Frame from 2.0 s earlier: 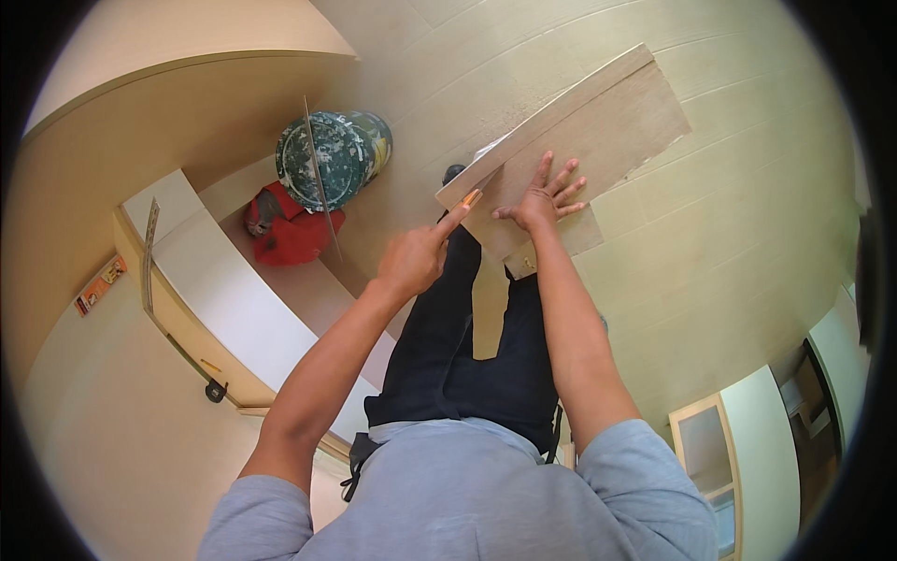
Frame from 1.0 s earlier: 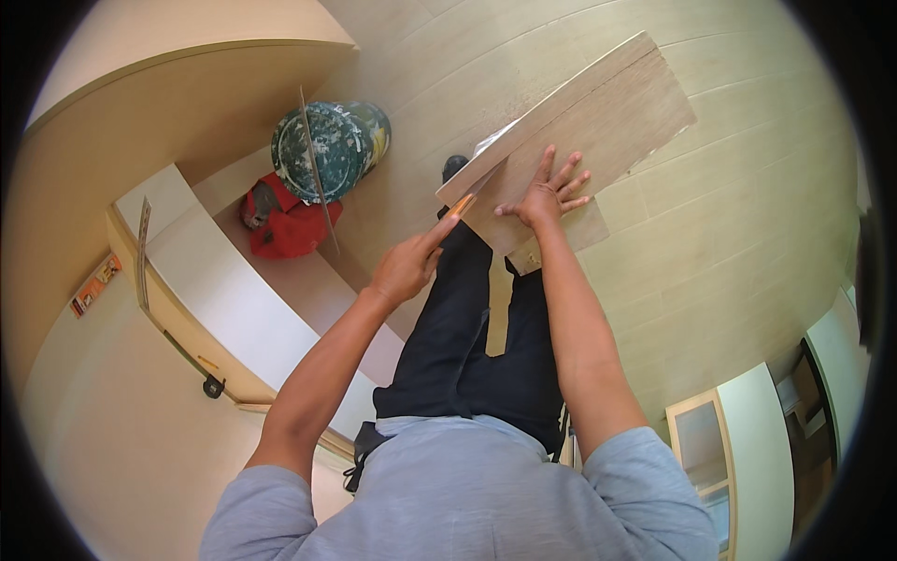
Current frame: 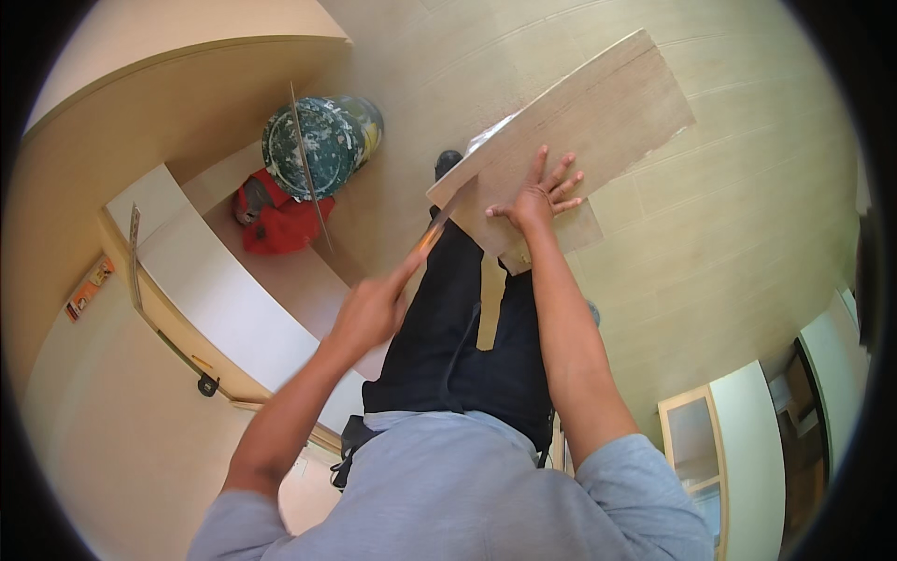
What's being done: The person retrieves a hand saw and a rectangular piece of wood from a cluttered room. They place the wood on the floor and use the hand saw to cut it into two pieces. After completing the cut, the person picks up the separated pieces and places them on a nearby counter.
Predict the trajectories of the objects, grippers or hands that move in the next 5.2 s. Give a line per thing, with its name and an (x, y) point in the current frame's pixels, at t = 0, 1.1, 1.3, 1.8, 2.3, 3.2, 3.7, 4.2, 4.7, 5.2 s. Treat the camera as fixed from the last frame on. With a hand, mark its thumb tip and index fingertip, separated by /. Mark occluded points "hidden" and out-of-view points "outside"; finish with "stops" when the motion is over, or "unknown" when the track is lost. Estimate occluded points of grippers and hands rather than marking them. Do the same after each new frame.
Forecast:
hand saw with orange handle: (436, 227) (415, 263) (434, 228) (437, 223) (417, 250) (436, 220) (425, 244) (452, 205) (452, 219) (447, 224)
wide plywood board: (575, 140) (570, 139) (570, 139) (571, 139) (571, 140) (572, 141) (571, 140) (591, 133) stops
left hand: (402, 294)/(427, 248) (377, 343)/(396, 297) (406, 292)/(427, 249) (399, 297)/(419, 254) (380, 327)/(401, 281) (407, 286)/(423, 243) (387, 328)/(401, 279) (403, 284)/(425, 235) (416, 300)/(433, 253) (412, 308)/(422, 262)
right hand: (488, 215)/(546, 146) (490, 213)/(547, 144) (489, 210)/(547, 142) (489, 210)/(547, 142) (488, 211)/(547, 144) (491, 214)/(549, 147) (496, 209)/(548, 145) (510, 204)/(574, 161) (488, 206)/(542, 146) (481, 207)/(543, 149)

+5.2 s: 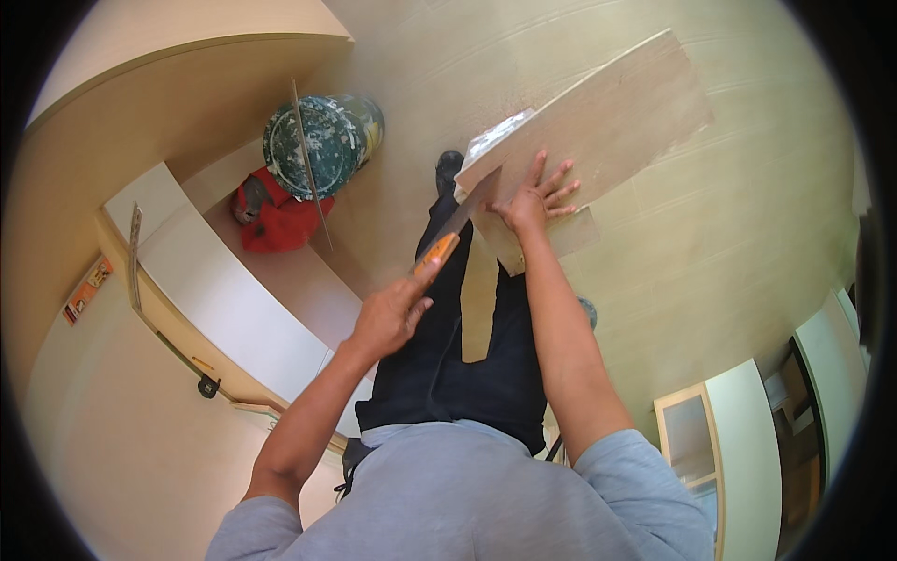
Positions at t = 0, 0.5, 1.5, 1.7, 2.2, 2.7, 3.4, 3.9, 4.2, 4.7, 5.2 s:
hand saw with orange handle: (454, 226) (446, 223) (415, 227) (413, 235) (397, 246) (419, 224) (208, 355) (204, 396) (198, 411) (245, 452) (256, 443)
wide plywood board: (596, 133) (588, 144) (575, 157) (570, 156) (570, 166) (575, 157) (590, 154) (604, 137) (607, 176) (253, 350) (204, 370)
left hand: (418, 309)/(430, 264) (415, 273)/(430, 241) (400, 268)/(408, 245) (399, 265)/(408, 244) (372, 286)/(382, 255) (391, 254)/(401, 224) (292, 401)/(264, 374) (276, 405)/(253, 405) (278, 398)/(257, 399) (319, 425)/(304, 425) (336, 424)/(320, 425)
right hand: (484, 208)/(546, 152) (487, 202)/(552, 145) (500, 197)/(573, 142) (498, 197)/(570, 141) (500, 190)/(577, 137) (498, 190)/(572, 136) (556, 159)/(608, 142) (614, 150)/(639, 153) (639, 182)/(638, 167) (306, 311)/(297, 268) (218, 337)/(210, 319)

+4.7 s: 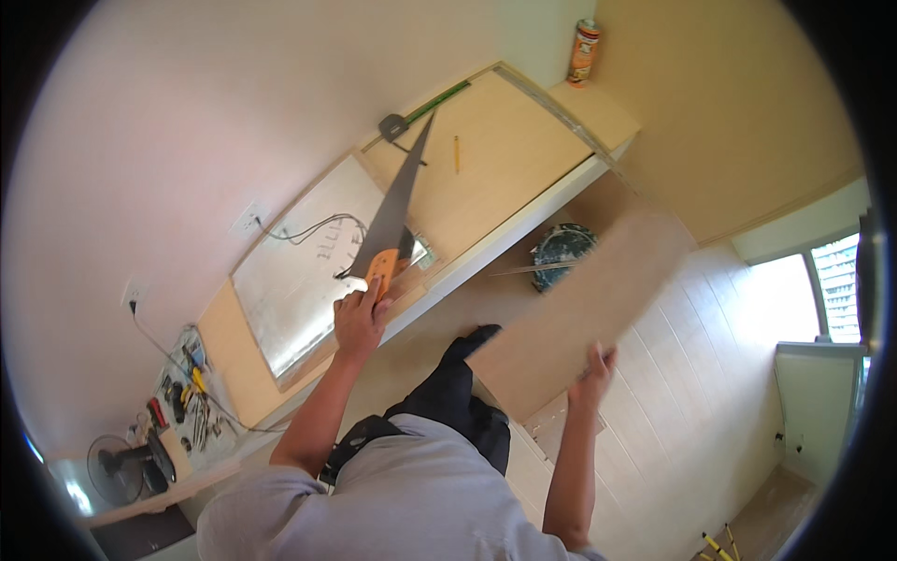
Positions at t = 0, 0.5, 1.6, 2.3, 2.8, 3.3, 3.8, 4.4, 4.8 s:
hand saw with orange handle: (392, 215) (373, 220) stops
wide plywood board: (584, 311) (509, 197) (501, 167) stops
left hand: (387, 300)/(376, 277) (360, 307)/(351, 284) (330, 398)/(323, 402) (356, 372)/(359, 372) (398, 383)/(399, 380) (400, 389)/(401, 386) (388, 431)/(389, 429) unknown
right hand: (592, 346)/(603, 334) (527, 220)/(536, 211) (401, 553)/(395, 541) (366, 536)/(372, 527) (352, 527)/(359, 520) (336, 519)/(343, 513) (363, 520)/(367, 513) (446, 493)/(447, 489) (452, 492)/(451, 491)

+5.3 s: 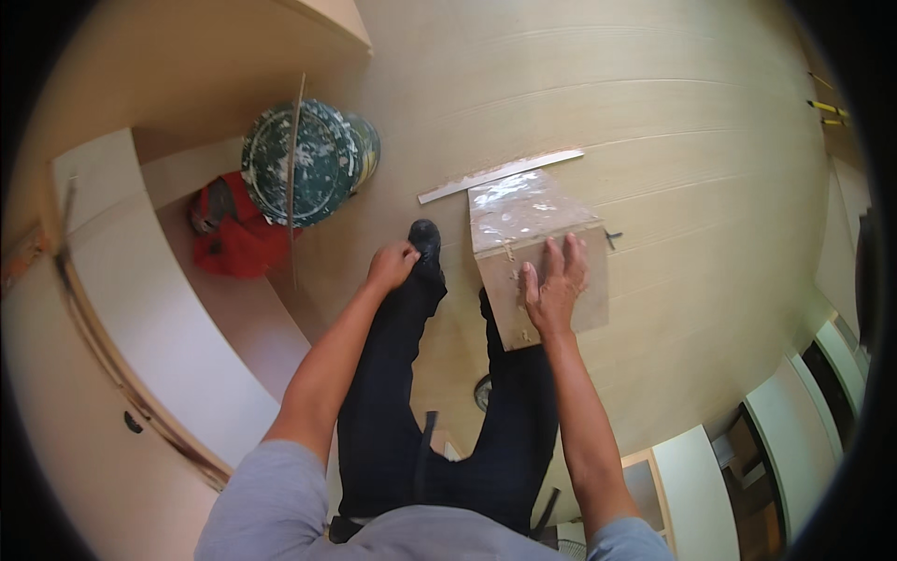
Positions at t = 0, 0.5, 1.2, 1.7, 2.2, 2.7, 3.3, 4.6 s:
narrow plywood strip: (500, 171) (508, 170) (554, 180) (740, 350) (643, 413) (585, 342) (482, 402) (222, 435)
left hand: (417, 257)/(413, 256) (438, 214)/(437, 206) (433, 219)/(437, 217) (517, 526)/(531, 493) outside/(430, 545) (414, 507)/(424, 489) (355, 494)/(352, 479) (289, 497)/(261, 480)
right hand: (531, 268)/(552, 241) (526, 278)/(555, 249) (544, 260)/(542, 237) (754, 269)/(723, 231) (826, 144)/(811, 118) (710, 195)/(682, 185) (644, 261)/(623, 242) (108, 332)/(121, 304)

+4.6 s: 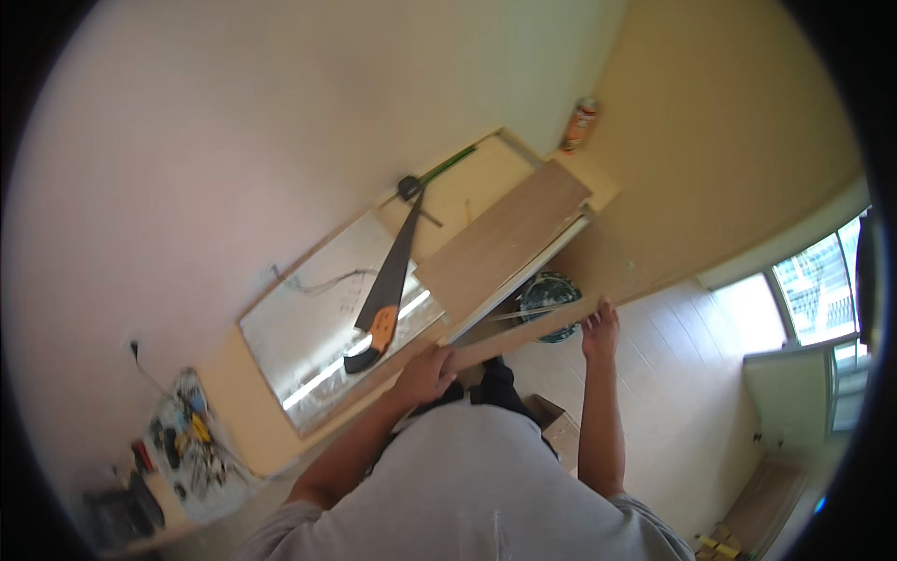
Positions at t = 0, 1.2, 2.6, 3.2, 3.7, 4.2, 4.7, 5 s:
wide plywood board: (505, 238) (539, 251) (563, 240) (569, 245) (557, 248) (557, 249) (533, 249) (528, 247)
narrow plywood strip: (523, 334) (370, 283) (499, 230) (502, 207) (502, 211) (484, 230) (458, 280) (435, 302)
left hand: (452, 377)/(452, 350) (386, 416)/(363, 411) (482, 354)/(473, 344) (512, 282)/(499, 259) (507, 287)/(491, 257) (480, 315)/(459, 277) (435, 394)/(415, 362) (416, 415)/(393, 384)
right hand: (606, 299)/(603, 299) (571, 262)/(566, 256) (600, 243)/(595, 250) (602, 245)/(594, 246) (590, 238)/(583, 239) (586, 244)/(579, 243) (561, 243)/(553, 240) (556, 245)/(554, 241)

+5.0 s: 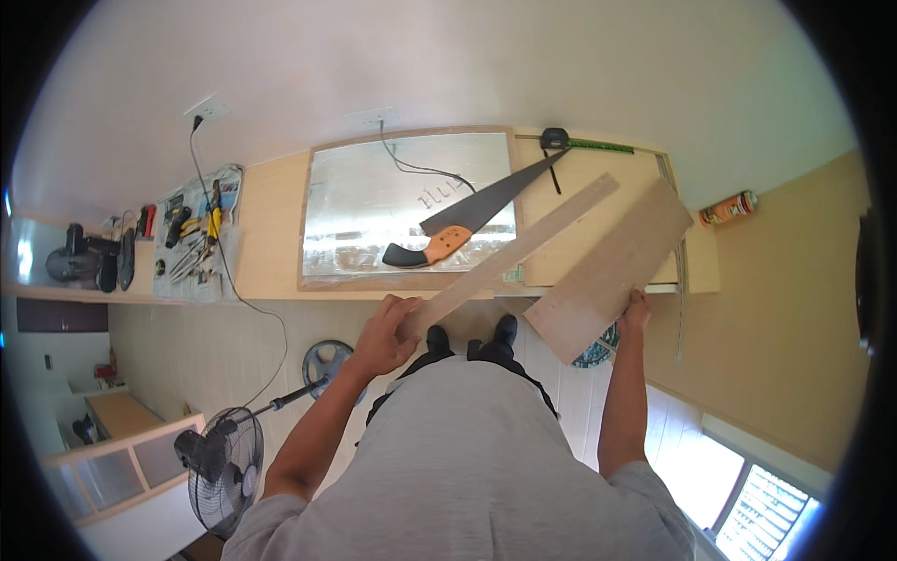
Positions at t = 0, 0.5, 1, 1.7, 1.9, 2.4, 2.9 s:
wide plywood board: (612, 269) (611, 269) (604, 279) (593, 250) (595, 252) (604, 257) (604, 257)
narrow plywood strip: (510, 255) (503, 239) (490, 235) (519, 233) (529, 233) (589, 223) (594, 244)
left hand: (417, 341)/(420, 300) (407, 326)/(408, 286) (400, 322)/(400, 287) (424, 324)/(427, 289) (439, 321)/(445, 286) (551, 290)/(554, 251) (522, 319)/(529, 296)
right hand: (635, 287)/(635, 282) (633, 285)/(633, 281) (631, 295)/(631, 288) (617, 267)/(628, 259) (620, 270)/(631, 262) (567, 283)/(571, 275) (581, 306)/(592, 296)

